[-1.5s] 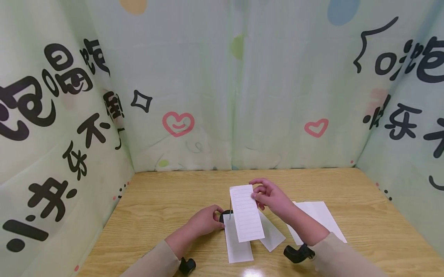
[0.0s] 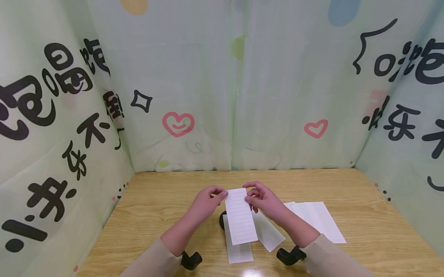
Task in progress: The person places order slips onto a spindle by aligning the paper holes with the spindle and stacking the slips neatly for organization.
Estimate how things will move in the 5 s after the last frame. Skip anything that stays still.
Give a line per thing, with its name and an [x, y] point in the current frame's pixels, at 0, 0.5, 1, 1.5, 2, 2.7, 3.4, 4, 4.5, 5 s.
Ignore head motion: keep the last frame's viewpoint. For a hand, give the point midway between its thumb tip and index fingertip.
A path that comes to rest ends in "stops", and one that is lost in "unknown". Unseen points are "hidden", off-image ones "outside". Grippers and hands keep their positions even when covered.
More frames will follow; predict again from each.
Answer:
white lined order slip: [241, 215] [240, 217] [240, 217] [238, 218] [238, 218] [238, 220] [238, 227] [238, 234] [239, 238] [239, 239]
left hand: [233, 192] [237, 193] [237, 194] [234, 193] [235, 194] [234, 196] [234, 203] [234, 211] [233, 216] [233, 217]
right hand: [249, 192] [249, 192] [248, 193] [248, 193] [247, 193] [247, 196] [248, 203] [248, 211] [247, 214] [247, 216]

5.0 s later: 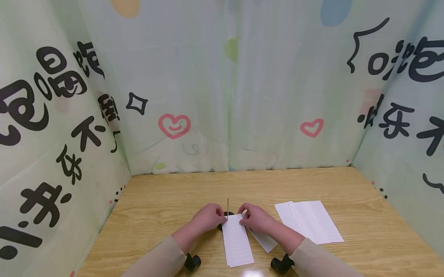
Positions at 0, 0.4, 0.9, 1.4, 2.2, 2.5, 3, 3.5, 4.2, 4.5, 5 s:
white lined order slip: [237, 240] [237, 243] [233, 251] stops
white lined order slip: [264, 239] [264, 239] [264, 239] [261, 231] [259, 229] [259, 229] [260, 224] [260, 220] [255, 215] [252, 215] [245, 216]
right hand: [244, 217] [247, 217] [257, 213] [259, 213] [260, 215] [264, 213] [267, 206] [269, 201] [266, 197] [263, 196] [256, 197]

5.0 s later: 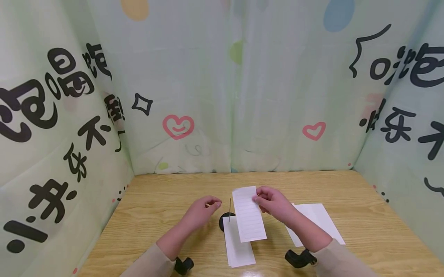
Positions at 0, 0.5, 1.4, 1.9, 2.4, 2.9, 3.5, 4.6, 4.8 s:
white lined order slip: [249, 214] [243, 217] [239, 219] [238, 219] [238, 219] [238, 223] [238, 228] [238, 239] [238, 240]
left hand: [228, 201] [235, 193] [237, 196] [236, 196] [234, 196] [234, 200] [233, 205] [231, 216] [231, 217]
right hand: [258, 198] [252, 199] [249, 201] [249, 202] [249, 201] [248, 205] [249, 211] [250, 222] [250, 224]

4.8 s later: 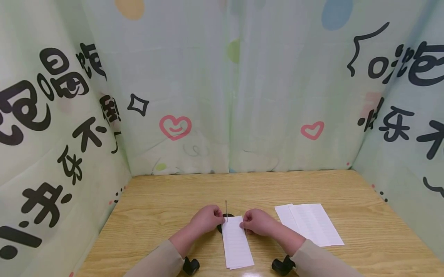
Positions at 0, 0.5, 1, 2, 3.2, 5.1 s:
right hand: [248, 225] [249, 225] [253, 221] [294, 211] [309, 208] [310, 204]

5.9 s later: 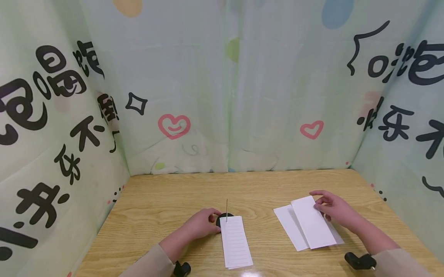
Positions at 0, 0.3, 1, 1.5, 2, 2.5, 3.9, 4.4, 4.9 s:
white lined order slip: [313, 222] [312, 220] [297, 214] [277, 217] [257, 219] [240, 220] [237, 221] stops
left hand: [227, 221] [228, 221] [227, 221] [228, 221] [228, 221] [228, 221] [234, 196] stops
right hand: [315, 199] [314, 196] [302, 191] [283, 192] [263, 193] [248, 194] stops

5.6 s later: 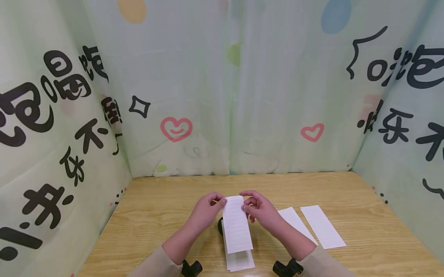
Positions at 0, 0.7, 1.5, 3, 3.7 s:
white lined order slip: [237, 224] [238, 229] [237, 238] [238, 245] [238, 245]
left hand: [232, 199] [232, 205] [232, 212] [231, 219] [229, 223]
right hand: [246, 198] [246, 203] [245, 213] [248, 220] [269, 212]

